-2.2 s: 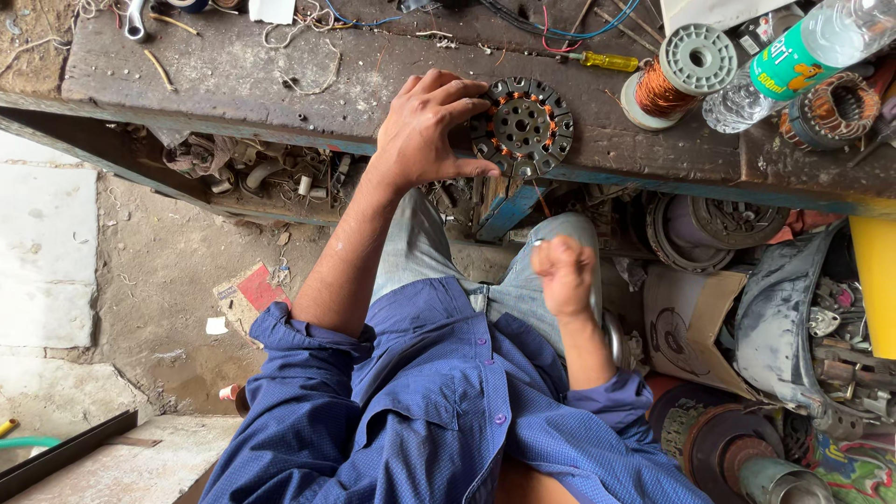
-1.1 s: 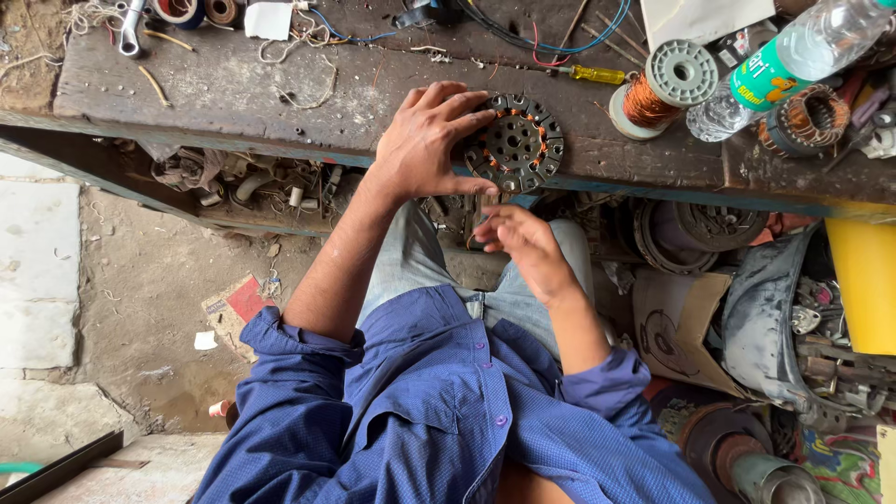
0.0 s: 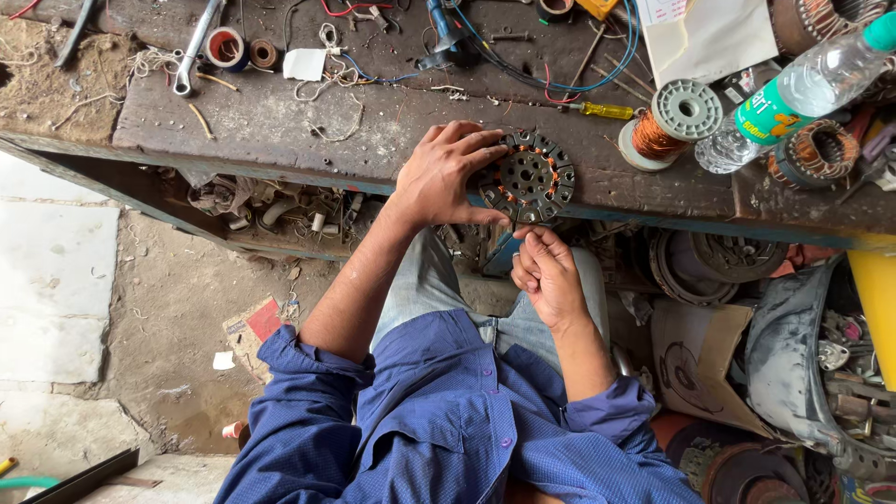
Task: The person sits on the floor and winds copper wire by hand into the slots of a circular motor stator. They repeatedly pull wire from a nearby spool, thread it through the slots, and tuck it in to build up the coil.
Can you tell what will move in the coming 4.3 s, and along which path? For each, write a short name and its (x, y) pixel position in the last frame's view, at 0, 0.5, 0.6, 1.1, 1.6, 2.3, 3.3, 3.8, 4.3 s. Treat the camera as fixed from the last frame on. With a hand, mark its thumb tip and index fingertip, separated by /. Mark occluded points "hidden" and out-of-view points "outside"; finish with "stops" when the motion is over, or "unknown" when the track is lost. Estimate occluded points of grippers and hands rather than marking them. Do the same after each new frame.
thin copper wire strand: (514, 230) (515, 233) (516, 235) (516, 235) (512, 230) (522, 235) (521, 229) (527, 222) (531, 218)
left hand: (504, 226)/(505, 146) (505, 226)/(506, 146) (505, 226)/(506, 146) (505, 230)/(505, 149) (505, 228)/(505, 147) (521, 228)/(505, 143) (515, 234)/(516, 146) (523, 226)/(517, 134) (523, 197)/(519, 139)
right hand: (532, 237)/(519, 239) (545, 239)/(544, 247) (546, 237)/(545, 247) (529, 249)/(523, 255) (536, 252)/(517, 234) (539, 247)/(525, 244) (523, 233)/(519, 232) (531, 234)/(525, 226) (544, 236)/(536, 227)

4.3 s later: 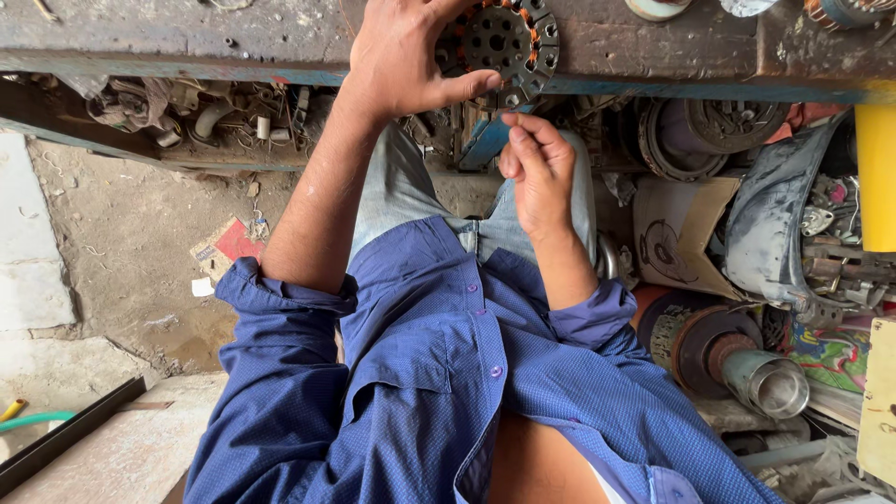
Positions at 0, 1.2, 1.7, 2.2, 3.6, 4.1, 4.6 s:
round slotted motor stator: (497, 43) (482, 51) (482, 51) (482, 51) outside outside outside
thin copper wire strand: (501, 111) (474, 132) (478, 151) (474, 163) (496, 27) (496, 27) (505, 61)
left hand: (488, 84)/outside (465, 123)/(430, 108) (479, 124)/(492, 135) (465, 161)/(462, 172) (465, 8)/outside unknown
right hand: (517, 133)/(508, 122) (478, 155)/(472, 143) (465, 203)/(459, 191) (483, 187)/(484, 166) (509, 153)/(493, 150) (510, 149)/(495, 147) (539, 69)/(534, 41)

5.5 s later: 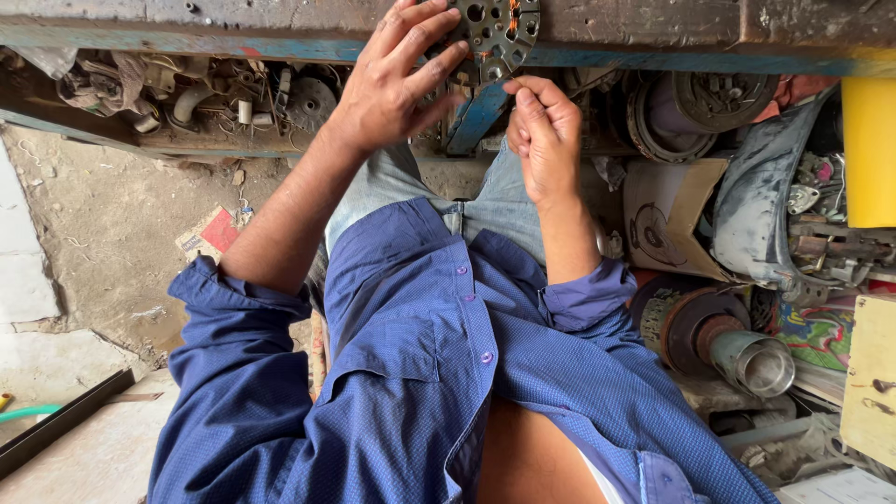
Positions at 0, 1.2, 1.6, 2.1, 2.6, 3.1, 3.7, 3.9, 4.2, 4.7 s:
thin copper wire strand: (504, 83) (476, 127) (480, 115) (472, 107) (479, 95) (489, 91) (484, 87) (486, 85) (499, 76) (526, 77)
left hand: (458, 95)/(458, 45) (474, 134)/(463, 117) (491, 106)/(493, 113) (469, 120)/(460, 120) (467, 88)/outside (473, 88)/outside (466, 94)/outside (466, 92)/outside (467, 96)/outside (482, 89)/(441, 0)
right hand: (520, 93)/(506, 92) (476, 160)/(461, 159) (453, 185)/(452, 178) (497, 124)/(496, 97) (502, 99)/(489, 96) (523, 104)/(504, 100) (499, 103)/(499, 87) (497, 97)/(494, 88) (509, 86)/(504, 82) (544, 92)/(535, 88)

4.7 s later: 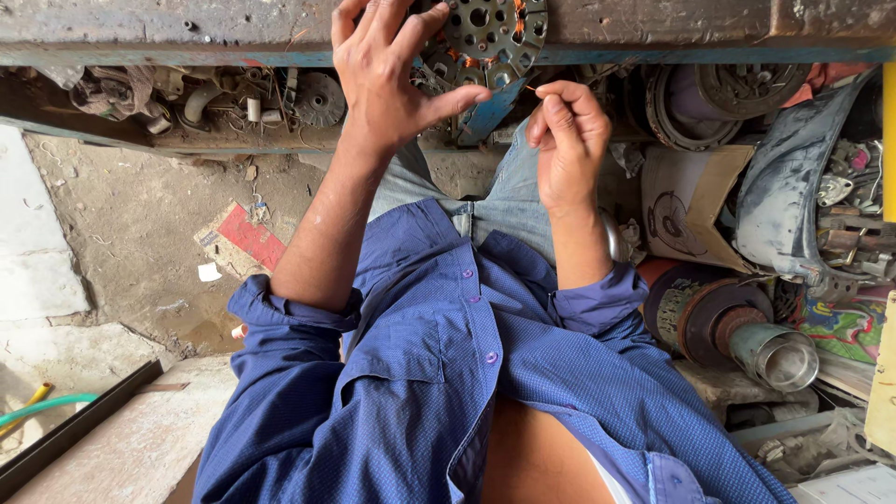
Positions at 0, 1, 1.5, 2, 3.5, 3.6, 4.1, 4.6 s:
round slotted motor stator: (479, 18) (450, 1) hidden hidden (473, 10) stops
thin copper wire strand: (529, 88) (490, 19) (490, 19) (490, 19) (501, 87) (503, 81) (455, 104) (477, 98)
left hand: (485, 99)/(440, 10) (438, 23)/(415, 9) unknown
right hand: (550, 98)/(541, 94) (524, 113)/(509, 109) (518, 123)/(502, 114) (573, 84)/(502, 48) (524, 100)/(512, 89) (523, 100)/(512, 86) (462, 134)/(449, 118) (465, 147)/(452, 114)

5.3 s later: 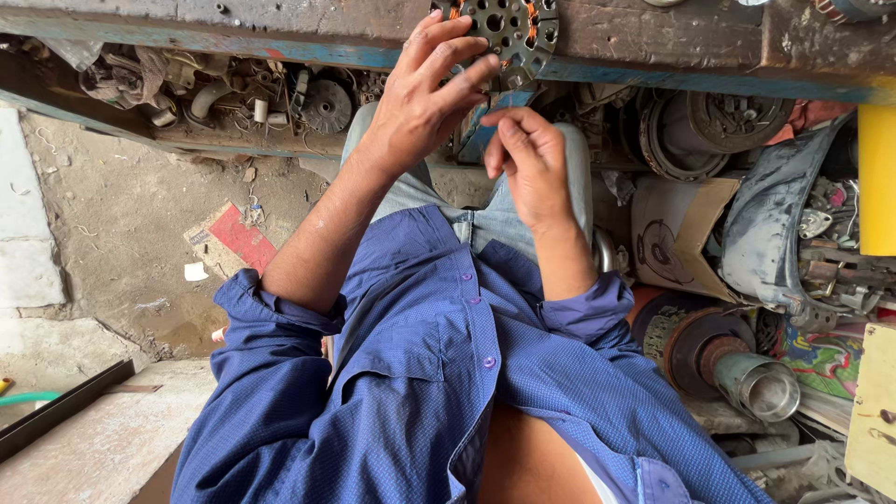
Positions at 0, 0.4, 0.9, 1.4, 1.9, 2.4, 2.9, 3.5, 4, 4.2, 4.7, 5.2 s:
thin copper wire strand: (489, 105) (487, 107) (508, 107) (546, 107) (459, 143) (478, 98) (478, 111) (472, 117) (471, 129) (483, 130) (492, 126) (443, 129)
left hand: (480, 103)/(497, 60) (478, 98)/(500, 61) (467, 93)/(494, 60) (476, 98)/(486, 58) (467, 92)/(478, 56) (474, 86)/(467, 65) (466, 16)/(451, 6) outside (477, 13)/outside (474, 27)/(465, 7) (466, 32)/(459, 15) (465, 33)/(459, 16)
right hand: (505, 123)/(484, 126) (498, 128)/(482, 137) (533, 122)/(520, 128) (574, 130)/(551, 136) (481, 169)/(467, 171) (493, 126)/(478, 101) (495, 126)/(481, 121) (486, 130)/(469, 145) (486, 150)/(469, 172) (513, 141)/(497, 159) (518, 167)/(496, 162) (444, 187)/(442, 132)

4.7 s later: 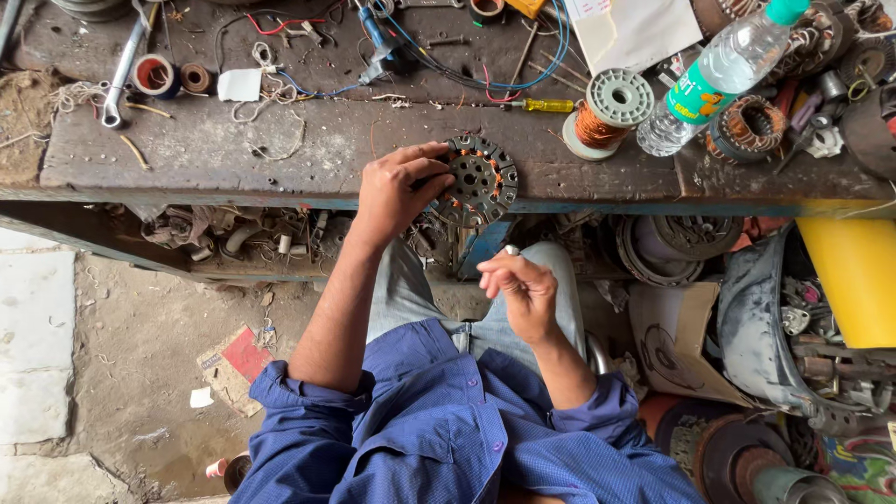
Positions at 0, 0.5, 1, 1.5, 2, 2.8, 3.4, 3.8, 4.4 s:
thin copper wire strand: (473, 245) (437, 246) (460, 241) (493, 234) (458, 240) (461, 235) (464, 232) (475, 237) (427, 251)
left hand: (450, 179)/(444, 168) (449, 180)/(444, 169) (448, 182)/(444, 171) (455, 182)/(448, 174) (468, 202)/(448, 176) (461, 211)/(456, 178) stops
right hand: (496, 275)/(480, 271) (439, 292)/(437, 247) (477, 247)/(456, 264) (536, 233)/(516, 260) (480, 274)/(460, 289) (475, 248)/(451, 249) (473, 228)/(463, 231) (505, 248)/(491, 255) (445, 260)/(431, 265)

